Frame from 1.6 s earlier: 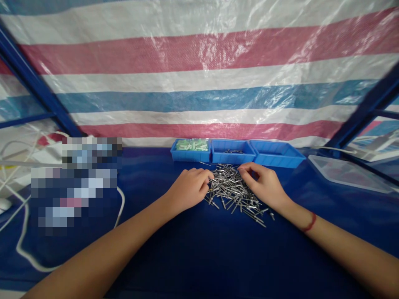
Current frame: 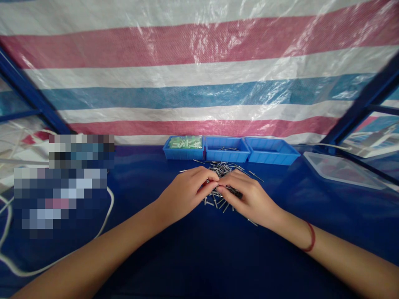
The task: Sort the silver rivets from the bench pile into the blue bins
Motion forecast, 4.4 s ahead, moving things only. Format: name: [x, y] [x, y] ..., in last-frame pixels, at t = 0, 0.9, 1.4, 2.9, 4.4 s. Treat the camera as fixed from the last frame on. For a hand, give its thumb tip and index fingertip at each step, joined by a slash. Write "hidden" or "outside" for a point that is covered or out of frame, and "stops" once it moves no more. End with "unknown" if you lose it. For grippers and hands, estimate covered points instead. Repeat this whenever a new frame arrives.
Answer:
silver rivet: [218, 183] [219, 181] [229, 170] hidden hidden
left hand: [216, 184]/[218, 184] [214, 183]/[216, 184] [213, 181]/[218, 177] [207, 184]/[207, 185] [222, 189]/[221, 190]
right hand: [220, 190]/[216, 190] [226, 185]/[222, 184] [233, 171]/[237, 180] [237, 173]/[234, 175] [225, 186]/[223, 186]

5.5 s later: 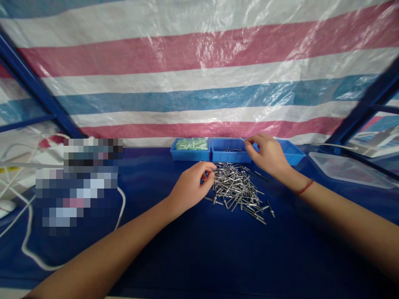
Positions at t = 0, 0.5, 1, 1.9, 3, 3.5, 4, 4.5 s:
silver rivet: hidden hidden hidden [234, 183] [229, 183] [234, 169] hidden hidden
left hand: [211, 174]/[216, 170] [208, 186]/[211, 187] [212, 186]/[210, 189] [231, 190]/[230, 188] [227, 186]/[225, 187] [227, 185]/[227, 183] [218, 186]/[223, 186] [209, 189]/[215, 189]
right hand: [247, 144]/[244, 146] [246, 168]/[243, 168] [245, 172]/[240, 167] [236, 181]/[233, 185] [234, 186]/[229, 186] [239, 173]/[233, 176] [242, 147]/[241, 148] [246, 167]/[242, 165]

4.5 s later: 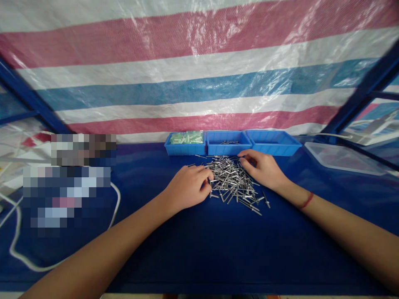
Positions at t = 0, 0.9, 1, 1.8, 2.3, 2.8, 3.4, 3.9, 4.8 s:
silver rivet: hidden hidden hidden [223, 172] [225, 175] [225, 175] [225, 173] [235, 144] hidden
left hand: [205, 182]/[211, 182] [211, 183]/[209, 182] [210, 181]/[211, 181] [225, 177]/[223, 170] [224, 177]/[227, 180] [225, 179]/[225, 180] [224, 177]/[224, 176] [216, 176]/[219, 171] [215, 178]/[221, 173]
right hand: [242, 160]/[238, 158] [241, 163]/[235, 161] [241, 163]/[236, 161] [227, 179]/[224, 178] [228, 178]/[226, 176] [231, 175]/[225, 172] [229, 178]/[224, 180] [240, 148]/[238, 153] [246, 164]/[239, 161]

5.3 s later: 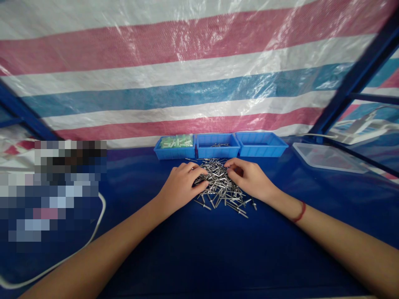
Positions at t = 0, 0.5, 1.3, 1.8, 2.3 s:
silver rivet: hidden hidden [214, 180] [214, 180] [225, 137]
left hand: [206, 182]/[206, 176] [200, 173]/[201, 174] [214, 184]/[215, 186] [210, 182]/[209, 185] [195, 176]/[190, 160]
right hand: [230, 171]/[224, 169] [229, 171]/[224, 170] [217, 182]/[215, 180] [218, 183]/[212, 185] [230, 138]/[227, 143]

